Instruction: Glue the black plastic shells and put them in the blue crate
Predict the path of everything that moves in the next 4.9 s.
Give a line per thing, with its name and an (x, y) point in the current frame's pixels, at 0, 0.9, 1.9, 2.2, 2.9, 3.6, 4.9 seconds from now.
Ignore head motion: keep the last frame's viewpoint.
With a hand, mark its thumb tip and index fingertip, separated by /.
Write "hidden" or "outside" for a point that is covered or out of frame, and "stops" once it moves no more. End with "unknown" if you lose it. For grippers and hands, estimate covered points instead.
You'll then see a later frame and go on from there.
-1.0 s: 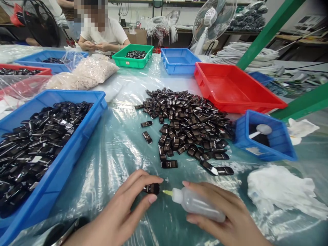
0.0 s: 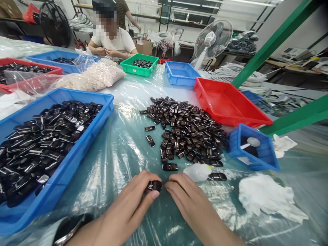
translucent glue bottle with yellow nozzle: (198, 172) (198, 172) (198, 172) (198, 172) (197, 175) (194, 178) (195, 192)
black plastic shell: (154, 186) (161, 197) (161, 210) hidden hidden hidden hidden
black plastic shell: (150, 141) (150, 141) (150, 141) (150, 141) (150, 141) (149, 147) (154, 180)
left hand: (157, 189)/(165, 183) (161, 201)/(169, 203) (161, 224)/(174, 204) unknown
right hand: (173, 187)/(164, 187) (174, 193)/(171, 202) (190, 218)/(182, 211) (211, 179)/(223, 164) (192, 179)/(191, 166) (193, 181)/(190, 168) (192, 196)/(187, 180)

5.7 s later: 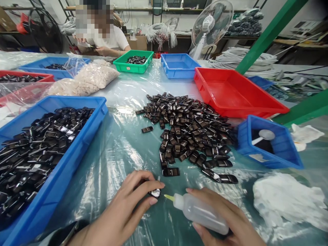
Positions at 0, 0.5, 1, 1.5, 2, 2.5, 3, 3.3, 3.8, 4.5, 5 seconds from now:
translucent glue bottle with yellow nozzle: (202, 213) (203, 217) (202, 216) (202, 216) (201, 217) (202, 216) (202, 214) (202, 214) (208, 183) (201, 177) (201, 177)
black plastic shell: (154, 193) (156, 201) (157, 203) (157, 203) (155, 201) (158, 197) (157, 199) (157, 198) (146, 175) (141, 181) (146, 190)
left hand: (153, 195)/(167, 186) (156, 204)/(169, 195) (157, 206)/(169, 197) (157, 210)/(168, 200) (158, 207)/(167, 193) (152, 199)/(167, 187) (153, 202)/(167, 193) (154, 204)/(166, 192) (142, 174)/(150, 181) (140, 173)/(139, 196) (144, 182)/(144, 205)
right hand: (197, 214)/(186, 192) (191, 230)/(187, 197) (193, 227)/(186, 198) (192, 227)/(185, 198) (194, 229)/(187, 199) (193, 225)/(187, 196) (195, 221)/(186, 196) (192, 222)/(187, 195) (201, 190)/(200, 171) (162, 180)/(153, 179) (167, 192)/(160, 195)

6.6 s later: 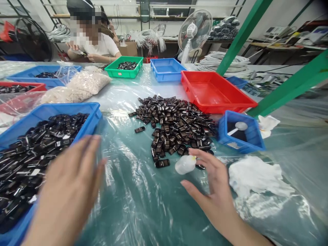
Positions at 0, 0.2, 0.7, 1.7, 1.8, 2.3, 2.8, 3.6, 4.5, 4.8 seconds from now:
translucent glue bottle with yellow nozzle: (186, 165) (184, 165) (183, 168) (179, 179) (179, 180) (188, 195) (189, 198) stops
black plastic shell: (162, 163) (163, 163) (169, 179) (138, 183) (139, 184) (143, 178) (145, 181) (149, 191) stops
left hand: (101, 172)/(101, 150) (159, 166)/(161, 161) (167, 185)/(170, 171) (152, 172)/(153, 174) (154, 176)/(152, 177) (146, 179)/(155, 165) (148, 186)/(157, 170) (153, 196)/(163, 180) (155, 193)/(160, 180) (154, 192)/(159, 187)
right hand: (185, 175)/(199, 151) (180, 170)/(184, 157) (179, 174)/(181, 162) (175, 185)/(174, 169) (175, 187)/(174, 171) (181, 202)/(175, 180) (183, 203)/(175, 182) (182, 212)/(173, 185) (182, 209)/(173, 183) (181, 208)/(174, 183)

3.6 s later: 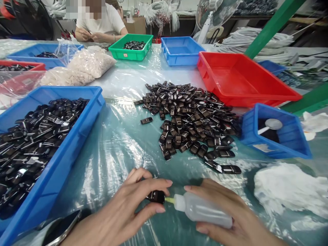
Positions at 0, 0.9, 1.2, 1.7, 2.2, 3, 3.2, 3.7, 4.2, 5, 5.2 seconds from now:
translucent glue bottle with yellow nozzle: (203, 210) (203, 209) (203, 209) (205, 207) (205, 205) (198, 165) (204, 166) stops
black plastic shell: (156, 196) (155, 193) (156, 193) (157, 188) (156, 188) (142, 165) (141, 164) (143, 169) (154, 189) hidden hidden
large blue crate of black shells: (38, 149) (38, 149) (38, 149) (38, 149) (38, 149) (38, 149) (38, 149) (38, 149) (38, 149) (38, 149) (21, 158)
left hand: (160, 202)/(174, 186) (163, 198)/(169, 183) (162, 197)/(168, 191) (155, 190)/(170, 179) (154, 191)/(167, 181) (141, 165)/(150, 165) (139, 165)/(150, 167) (141, 167)/(151, 166) (154, 190)/(162, 181) (62, 151)/(45, 143) (60, 159)/(64, 150)
right hand: (194, 223)/(186, 192) (194, 219)/(185, 188) (193, 217)/(186, 188) (195, 213)/(188, 186) (195, 209)/(188, 185) (196, 171)/(200, 157) (209, 194)/(233, 190) (157, 178)/(151, 187) (168, 184)/(168, 193) (252, 185)/(284, 164) (203, 173)/(218, 145)

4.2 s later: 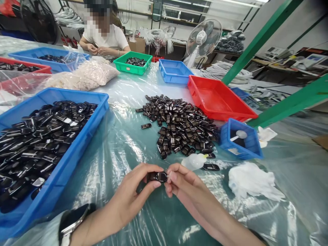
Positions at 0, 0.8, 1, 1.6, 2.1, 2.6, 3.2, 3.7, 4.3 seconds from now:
translucent glue bottle with yellow nozzle: (194, 162) (194, 162) (194, 162) (195, 167) (193, 169) (193, 170) (196, 171) stops
black plastic shell: hidden hidden hidden hidden hidden (164, 150) (159, 158) (158, 156) (126, 161)
large blue crate of black shells: (44, 149) (44, 149) (31, 152) (64, 147) stops
left hand: (157, 179)/(163, 172) (80, 146)/(63, 137) (74, 154)/(75, 146) (153, 158)/(164, 145) (127, 157)/(137, 140) (164, 159)/(168, 152) (160, 174)/(161, 168) (160, 173)/(161, 162) (157, 181)/(158, 162)
right hand: (170, 169)/(168, 178) (224, 172)/(241, 156) (193, 168)/(204, 146) (192, 171)/(190, 156) (191, 172)/(191, 159) (191, 173)/(188, 160) (221, 164)/(212, 147) (166, 115)/(164, 112) (206, 169)/(200, 149)

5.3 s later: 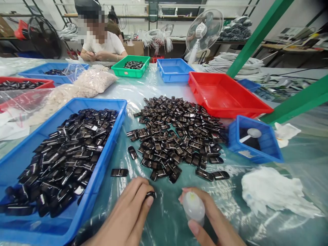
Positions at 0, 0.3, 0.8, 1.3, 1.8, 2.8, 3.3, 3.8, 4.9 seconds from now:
translucent glue bottle with yellow nozzle: (194, 208) (184, 199) (201, 218) (204, 216) (202, 220) (201, 218) (201, 220) (202, 218) (206, 216)
black plastic shell: (150, 195) (150, 198) (144, 205) (149, 190) (155, 202) (154, 205) (155, 206) (156, 203) (152, 198)
left hand: (149, 197)/(158, 198) (152, 199)/(154, 208) (158, 203)/(145, 216) (149, 193)/(157, 189) (154, 206)/(164, 198) (158, 211)/(163, 201) (157, 209)/(164, 199) (154, 208)/(166, 195) (152, 202)/(163, 189)
right hand: (192, 217)/(185, 189) (183, 209)/(176, 183) (194, 228)/(190, 196) (193, 219)/(191, 197) (191, 229)/(188, 200) (190, 230)/(187, 200) (191, 234)/(185, 201) (192, 232)/(187, 200) (195, 224)/(192, 196)

